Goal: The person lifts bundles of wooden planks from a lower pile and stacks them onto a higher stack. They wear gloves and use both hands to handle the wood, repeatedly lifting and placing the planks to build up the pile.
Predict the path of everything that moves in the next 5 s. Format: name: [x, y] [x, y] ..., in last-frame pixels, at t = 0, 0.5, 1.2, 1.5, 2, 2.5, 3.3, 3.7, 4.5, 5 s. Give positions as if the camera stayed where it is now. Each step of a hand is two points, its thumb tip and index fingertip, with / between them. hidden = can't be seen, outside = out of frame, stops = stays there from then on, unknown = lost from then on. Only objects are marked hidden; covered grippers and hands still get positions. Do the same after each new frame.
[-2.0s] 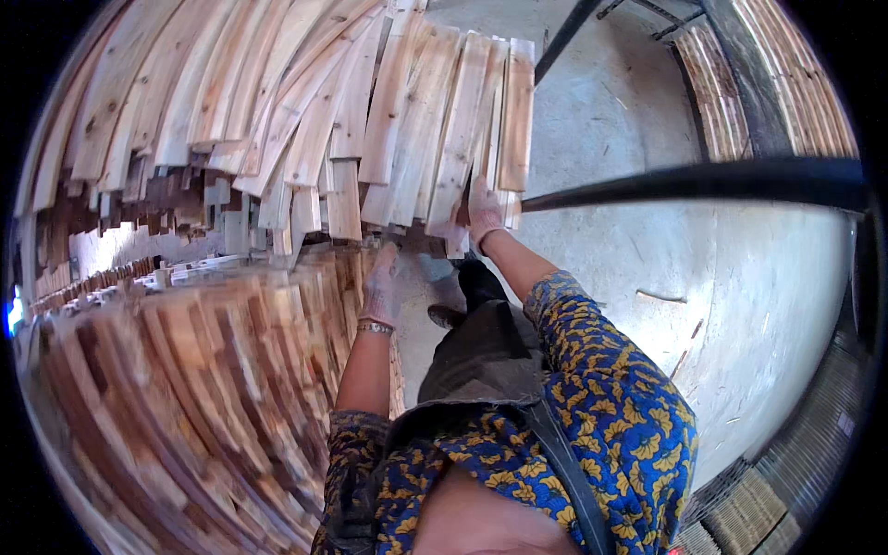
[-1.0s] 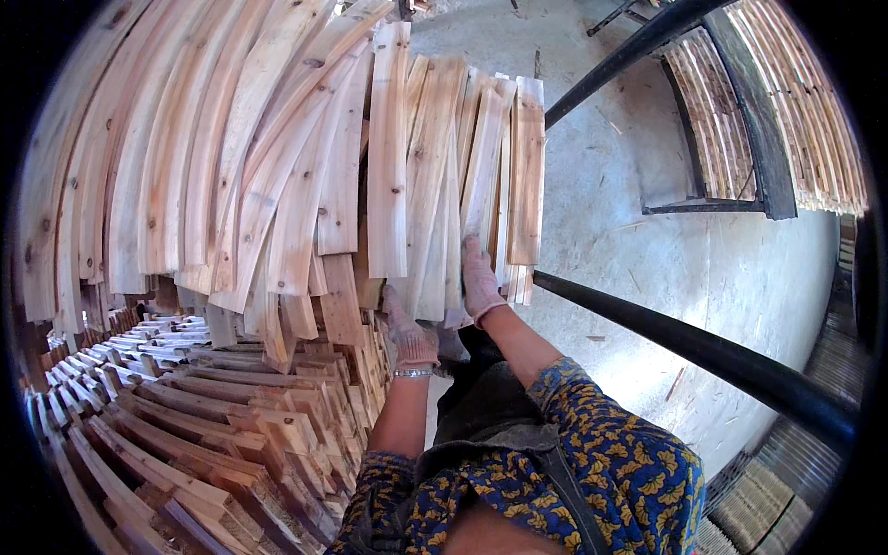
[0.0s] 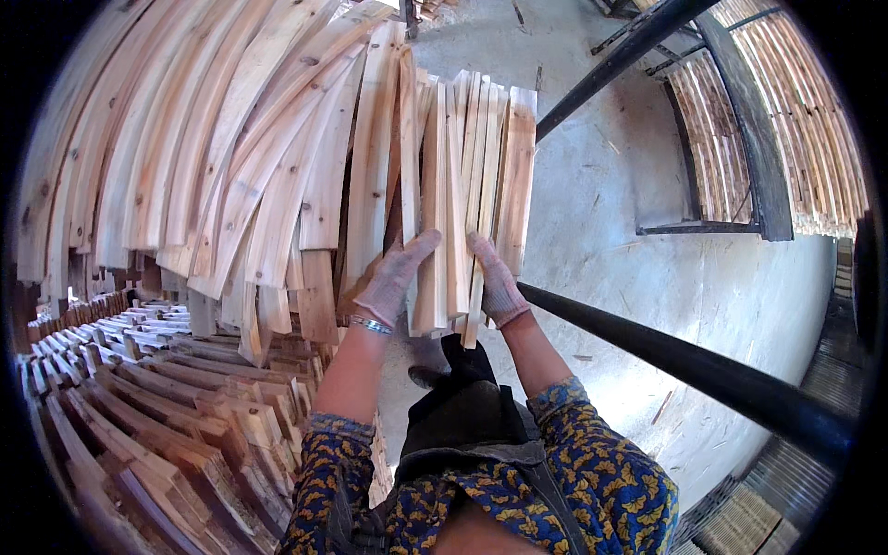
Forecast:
bundle of wooden planks: [447, 208] [456, 304] hidden hidden hidden hidden hidden hidden hidden hidden
left hand: [429, 239]/[430, 233] [465, 341]/[457, 315] unknown
right hand: [478, 242]/[459, 238] [479, 313]/[464, 309] outside/[81, 420] unknown

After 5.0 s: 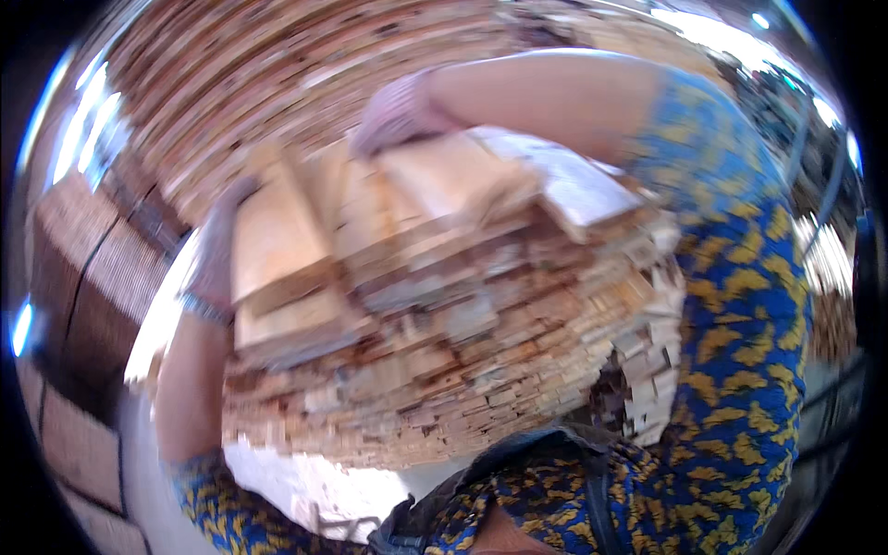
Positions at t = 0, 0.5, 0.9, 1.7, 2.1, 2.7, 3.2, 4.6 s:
bundle of wooden planks: [402, 201] [334, 225] [430, 178] [492, 173] [489, 192] [501, 148] [536, 158] [628, 127]
left hand: [251, 181]/[272, 181] [240, 186]/[259, 188] [251, 197]/[269, 200] [256, 205]/[260, 203] [253, 205]/[258, 207] [398, 15]/[402, 16] [406, 164]/[383, 157] [594, 277]/[560, 189]
right hand: [363, 154]/[374, 153] [234, 212]/[252, 216] [352, 111]/[348, 111] [523, 110]/[521, 108] [522, 120]/[519, 113] [554, 44]/[532, 56] [588, 105]/[580, 108] [586, 100]/[575, 82]

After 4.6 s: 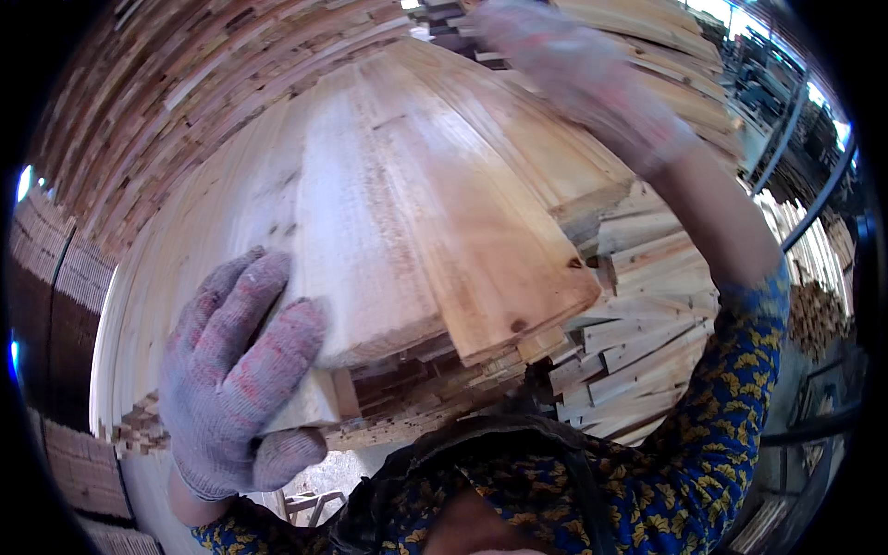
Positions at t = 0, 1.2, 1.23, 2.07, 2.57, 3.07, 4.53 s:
bundle of wooden planks: [388, 208] [307, 204] [307, 204] hidden hidden hidden hidden
black metal rack frame: [725, 551] [725, 551] [725, 551] [725, 551] [725, 551] [692, 537] [687, 486]
left hand: [332, 485]/[291, 335] [307, 369]/[206, 305] [309, 367]/[206, 303] [470, 466]/[461, 444] [626, 509]/[629, 493] [617, 483]/[624, 481] [585, 501]/[576, 501]
right hand: [464, 65]/[448, 38] [318, 331]/[266, 249] [319, 327]/[268, 246] outside outside [641, 539]/[630, 544] [660, 423]/[656, 427]

